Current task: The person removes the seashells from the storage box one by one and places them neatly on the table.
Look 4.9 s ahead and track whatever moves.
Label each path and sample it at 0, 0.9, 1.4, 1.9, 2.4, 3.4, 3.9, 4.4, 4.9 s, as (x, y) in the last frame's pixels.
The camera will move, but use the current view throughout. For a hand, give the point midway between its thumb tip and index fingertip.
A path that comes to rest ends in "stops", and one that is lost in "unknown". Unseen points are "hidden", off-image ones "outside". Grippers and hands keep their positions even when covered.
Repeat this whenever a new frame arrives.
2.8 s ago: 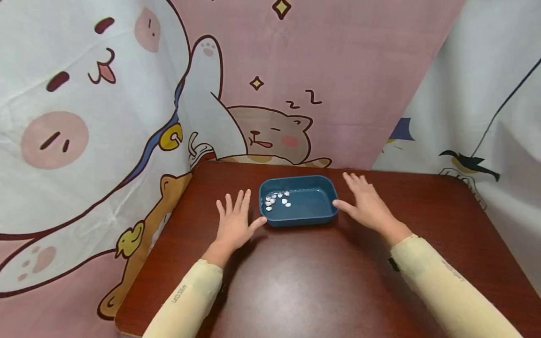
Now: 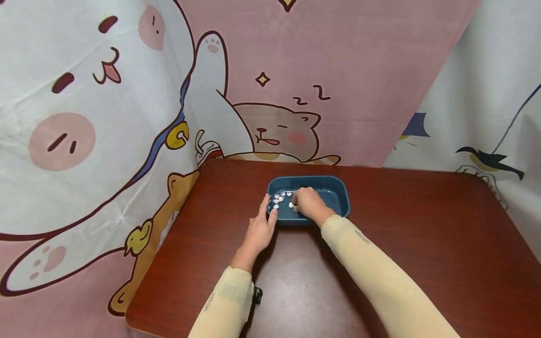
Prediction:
right hand: (299, 206) (304, 209) (326, 183) (332, 181) (364, 187) (357, 194) (346, 188) (346, 184) unknown

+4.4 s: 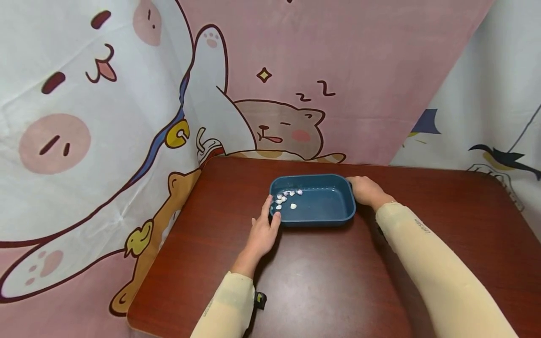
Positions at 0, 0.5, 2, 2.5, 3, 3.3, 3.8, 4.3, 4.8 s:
blue plastic storage box: (313, 200) (313, 200) (313, 200) (313, 200) (313, 200) (313, 200) (313, 200) (310, 212) (308, 226)

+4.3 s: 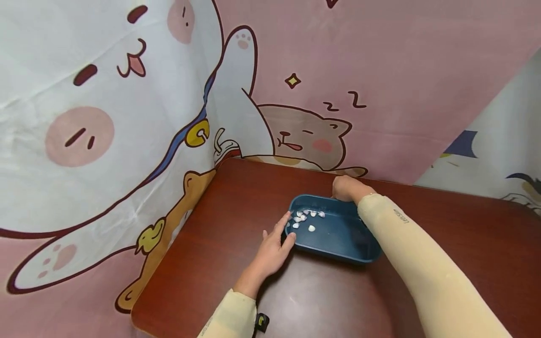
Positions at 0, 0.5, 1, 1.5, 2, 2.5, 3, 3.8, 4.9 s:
blue plastic storage box: (334, 228) (346, 248) stops
small white seashell: (311, 228) (311, 228) (311, 228) (318, 239) (324, 251) (332, 263) hidden hidden hidden
left hand: (298, 223) (299, 224) (301, 225) (306, 237) (309, 243) stops
right hand: (340, 202) (343, 197) (335, 226) (323, 245) (333, 253) (336, 260) (346, 261) (342, 257) (340, 191)

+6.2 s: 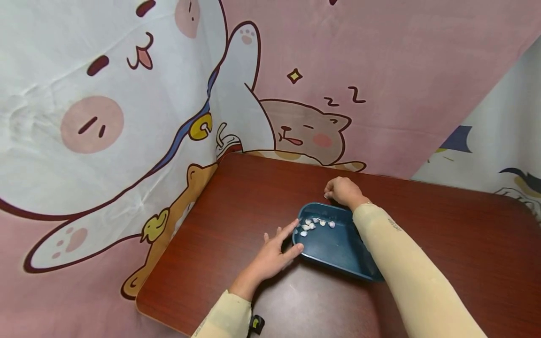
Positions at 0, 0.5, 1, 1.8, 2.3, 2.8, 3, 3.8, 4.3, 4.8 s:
blue plastic storage box: (342, 240) (342, 240) (350, 250) (348, 253) (348, 248) stops
right hand: (332, 196) (336, 190) (348, 190) (357, 211) (348, 257) (328, 258) (326, 258) (364, 279) (340, 284) (341, 238)

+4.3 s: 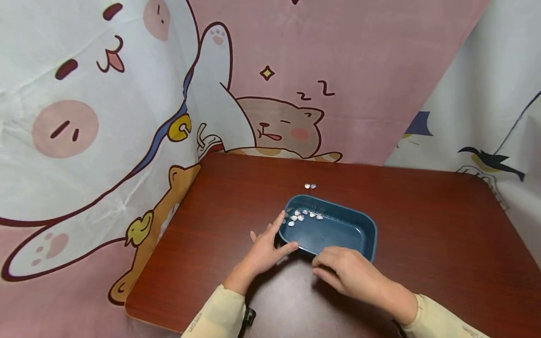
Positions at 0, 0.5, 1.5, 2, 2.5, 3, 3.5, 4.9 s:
right hand: (320, 265) (321, 225) (328, 235) (331, 235) (330, 236) (310, 208) (296, 172) (331, 192)

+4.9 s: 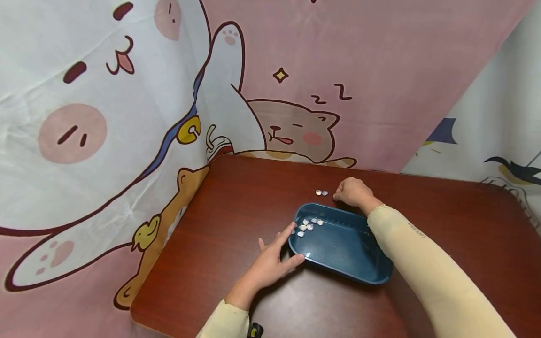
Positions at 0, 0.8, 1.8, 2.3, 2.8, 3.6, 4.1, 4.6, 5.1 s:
blue plastic storage box: (341, 242) (341, 242) (341, 242) (344, 245) (345, 251) stops
right hand: (344, 200) (320, 200) (319, 233) (334, 248) (352, 270) (321, 251) (330, 256) stops

